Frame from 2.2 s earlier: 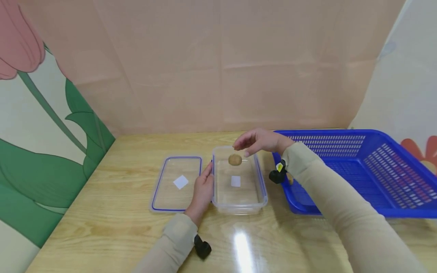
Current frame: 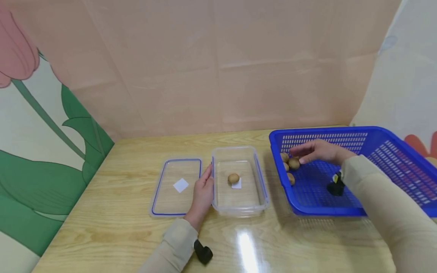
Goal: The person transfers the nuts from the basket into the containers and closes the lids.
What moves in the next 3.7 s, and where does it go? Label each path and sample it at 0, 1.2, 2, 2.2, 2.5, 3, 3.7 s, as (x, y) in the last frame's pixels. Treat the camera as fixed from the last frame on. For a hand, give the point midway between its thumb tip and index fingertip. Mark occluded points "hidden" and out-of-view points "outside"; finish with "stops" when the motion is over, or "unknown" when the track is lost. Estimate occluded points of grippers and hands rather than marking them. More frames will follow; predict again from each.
walnut: (294, 163) (294, 164) (297, 156) (297, 152) (298, 143) (294, 137) (276, 135)

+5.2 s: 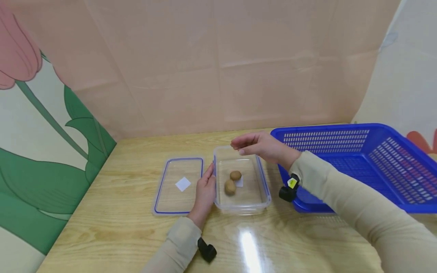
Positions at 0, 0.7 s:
right hand: (244, 147) (251, 140)

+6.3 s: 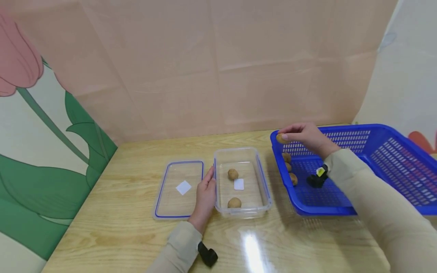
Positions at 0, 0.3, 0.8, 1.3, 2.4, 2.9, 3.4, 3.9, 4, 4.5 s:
walnut: (283, 138) (276, 137) (260, 142) (248, 150) (245, 178) stops
right hand: (289, 135) (282, 135) (267, 140) (255, 146) (248, 153) (264, 143) (279, 145) (293, 157) (296, 159) (301, 172)

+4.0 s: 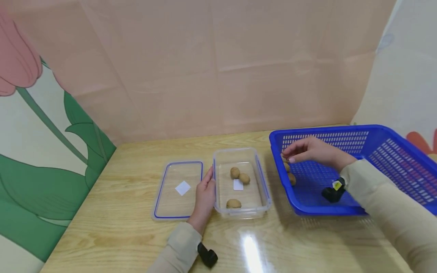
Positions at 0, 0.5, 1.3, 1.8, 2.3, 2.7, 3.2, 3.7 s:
walnut: (292, 179) (292, 179) (291, 180) (292, 181) (292, 173) (292, 165) (293, 153) (288, 146)
right hand: (295, 159) (300, 173) (299, 180) (301, 182) (300, 175) (301, 166) (301, 154) (296, 147)

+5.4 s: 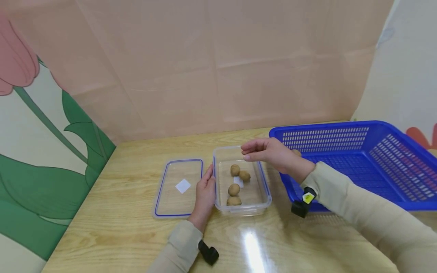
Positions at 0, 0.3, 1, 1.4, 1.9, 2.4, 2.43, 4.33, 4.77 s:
walnut: (296, 154) (296, 154) (296, 154) (296, 154) (296, 154) (296, 154) (296, 154) (297, 151) (301, 142)
right hand: (252, 153) (252, 153) (266, 142) (278, 137) (295, 135) (301, 143) (301, 143) (302, 151) (308, 142)

